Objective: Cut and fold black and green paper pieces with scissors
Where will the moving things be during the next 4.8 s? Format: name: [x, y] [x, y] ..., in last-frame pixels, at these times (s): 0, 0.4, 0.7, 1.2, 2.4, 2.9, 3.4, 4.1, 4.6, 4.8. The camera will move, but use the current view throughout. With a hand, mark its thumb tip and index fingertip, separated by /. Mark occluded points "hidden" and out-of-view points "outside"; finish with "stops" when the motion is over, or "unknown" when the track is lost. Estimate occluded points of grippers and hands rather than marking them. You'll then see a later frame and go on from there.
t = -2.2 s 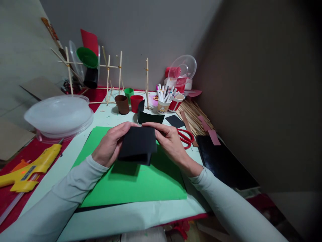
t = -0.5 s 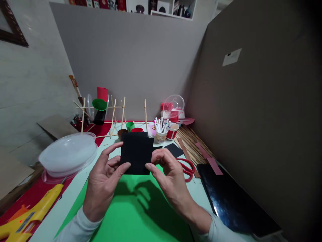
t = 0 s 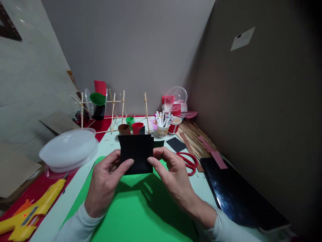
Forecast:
folded black paper sheet: [136, 154] [131, 162] [138, 169] [136, 178] [141, 179] [119, 160] [129, 168] [132, 170] [117, 163] [112, 161]
red-handled scissors: [184, 160] [184, 160] [184, 160] [184, 160] [184, 160] [184, 160] [184, 160] [184, 160] [184, 160] [173, 158]
left hand: [136, 157]/[133, 153] [130, 156]/[131, 151] [141, 162]/[140, 154] [129, 158]/[137, 155] [153, 182]/[150, 176] [136, 159]/[132, 154] [142, 166]/[141, 162] [145, 167]/[143, 161] [130, 156]/[123, 144] [124, 155]/[120, 145]
right hand: [149, 158]/[151, 159] [144, 165]/[145, 166] [151, 157]/[153, 158] [147, 162]/[148, 163] [152, 155]/[152, 161] [140, 169]/[146, 171] [143, 165]/[147, 169] [145, 163]/[150, 167] [177, 160]/[176, 160] [178, 164]/[174, 163]

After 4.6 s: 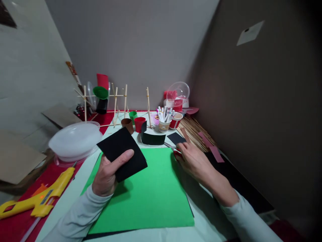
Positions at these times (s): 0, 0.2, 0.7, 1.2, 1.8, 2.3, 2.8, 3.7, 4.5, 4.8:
folded black paper sheet: [123, 153] [118, 152] [113, 151] [115, 152] [114, 148] [125, 152] [124, 150] [123, 149] [129, 153] [138, 163]
red-handled scissors: [177, 152] [173, 150] [173, 150] [174, 153] [148, 150] [160, 161] [162, 162] [163, 167] [171, 156] [174, 151]
left hand: [135, 148]/[128, 137] [130, 146]/[125, 137] [122, 145]/[119, 145] [130, 148]/[119, 137] [126, 142]/[118, 133] [135, 146]/[127, 139] [135, 145]/[132, 143] [134, 146]/[130, 146] [141, 149]/[133, 143] [150, 156]/[146, 156]
right hand: [177, 153]/[176, 153] [177, 157]/[174, 155] [179, 155]/[176, 155] [182, 156]/[181, 153] [159, 167]/[158, 156] [152, 187]/[151, 172] [152, 186]/[154, 179] [149, 193]/[151, 179] [153, 170]/[155, 162] [152, 166]/[159, 155]

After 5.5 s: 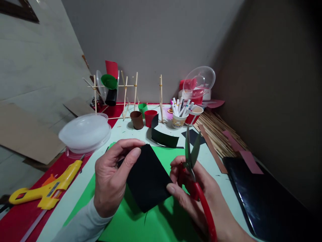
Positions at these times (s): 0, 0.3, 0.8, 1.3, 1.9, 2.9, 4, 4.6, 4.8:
folded black paper sheet: [146, 177] [147, 177] [148, 181] [147, 184] [177, 179] [172, 164] [147, 157] [154, 161] [165, 175]
red-handled scissors: [193, 182] [194, 181] [189, 186] [182, 182] [214, 160] [205, 160] [204, 175] [206, 170] [209, 166]
left hand: [138, 148]/[144, 144] [139, 149]/[148, 141] [144, 150]/[145, 150] [147, 151]/[148, 152] [158, 162]/[160, 156] [167, 169]/[166, 168] [161, 165]/[155, 193] [167, 170]/[156, 198] [174, 184]/[169, 197]
right hand: [166, 180]/[171, 166] [168, 183]/[172, 168] [164, 187]/[169, 173] [162, 188]/[166, 173] [188, 161]/[196, 146] [182, 161]/[187, 148] [177, 186]/[183, 161] [179, 179]/[184, 157] [180, 174]/[190, 154]

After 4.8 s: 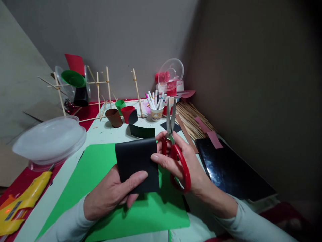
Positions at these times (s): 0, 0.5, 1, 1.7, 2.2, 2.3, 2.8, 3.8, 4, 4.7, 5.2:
folded black paper sheet: [138, 165] [143, 173] [145, 181] [141, 164] [141, 163] [141, 163] [110, 146] [110, 143] [109, 142] [110, 144] [111, 144]
red-handled scissors: [173, 149] [179, 143] [167, 151] [172, 149] [170, 149] [170, 149] [156, 166] [154, 171] [154, 170] [152, 167] [152, 168]
left hand: [148, 172]/[146, 184] [150, 178]/[146, 183] [130, 164]/[139, 157] [117, 147]/[116, 127] [146, 169]/[144, 142] [147, 169]/[143, 140] [116, 152]/[104, 120] [118, 147]/[103, 118] [116, 148]/[99, 119] stops
right hand: [148, 161]/[158, 141] [157, 150]/[163, 135] [153, 149]/[150, 150] [149, 159]/[159, 140] [148, 160]/[157, 141] [148, 160]/[157, 142] [142, 175]/[146, 168] [142, 185]/[145, 175] [141, 183]/[144, 174] [144, 173]/[144, 173] [145, 172]/[145, 177]

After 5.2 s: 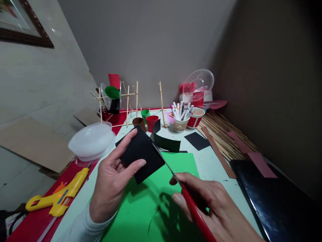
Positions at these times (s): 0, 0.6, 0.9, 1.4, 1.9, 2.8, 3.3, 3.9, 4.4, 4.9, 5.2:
folded black paper sheet: [141, 154] [148, 160] [149, 160] [150, 161] [153, 163] [156, 167] [157, 172] [159, 187] [153, 176] stops
red-handled scissors: [182, 188] [182, 185] [183, 185] [182, 185] [183, 186] [184, 185] [195, 176] [197, 174] [187, 188] [181, 190] [180, 188]
left hand: [147, 158]/[134, 130] [154, 164]/[144, 134] [155, 164]/[145, 134] [157, 165]/[148, 136] [159, 168]/[149, 139] [164, 174]/[156, 143] [161, 181]/[154, 144] [162, 174]/[163, 159] [157, 165]/[156, 150] stops
right hand: [176, 191]/[174, 196] [172, 188]/[175, 190] [173, 187]/[174, 193] [171, 188]/[175, 194] [173, 185]/[176, 196] [170, 185]/[174, 189] [180, 172]/[187, 187] [179, 180]/[180, 167] [172, 199]/[172, 184] [167, 208]/[167, 181] [169, 194]/[167, 178]

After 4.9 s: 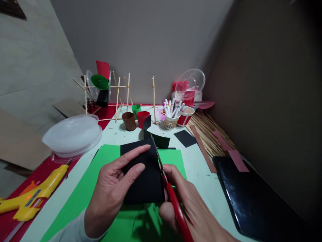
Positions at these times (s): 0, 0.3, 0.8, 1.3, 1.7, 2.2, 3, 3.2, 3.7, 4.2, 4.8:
folded black paper sheet: [142, 173] [142, 171] [141, 170] [141, 170] [142, 173] [145, 203] [124, 178] [128, 179] [128, 180] [129, 179] [132, 185]
red-handled scissors: [168, 186] [167, 184] [168, 182] [166, 182] [177, 176] [189, 172] [183, 194] [179, 197] [179, 195] [178, 192] [175, 191]
left hand: [146, 162]/[148, 146] [146, 162]/[147, 145] [145, 161]/[146, 144] [147, 160]/[147, 145] [148, 164]/[150, 150] [155, 195]/[161, 152] [134, 159]/[140, 159] [138, 161]/[144, 157] [141, 163]/[147, 157] [138, 162]/[146, 156] [142, 168]/[150, 163]
right hand: [153, 205]/[154, 177] [156, 191]/[155, 174] [155, 185]/[155, 179] [155, 182]/[153, 181] [164, 172]/[164, 179] [163, 194]/[173, 166] [165, 210]/[174, 201] [161, 212]/[171, 200] [164, 204]/[167, 197] [163, 195]/[169, 196] [161, 201]/[173, 199]

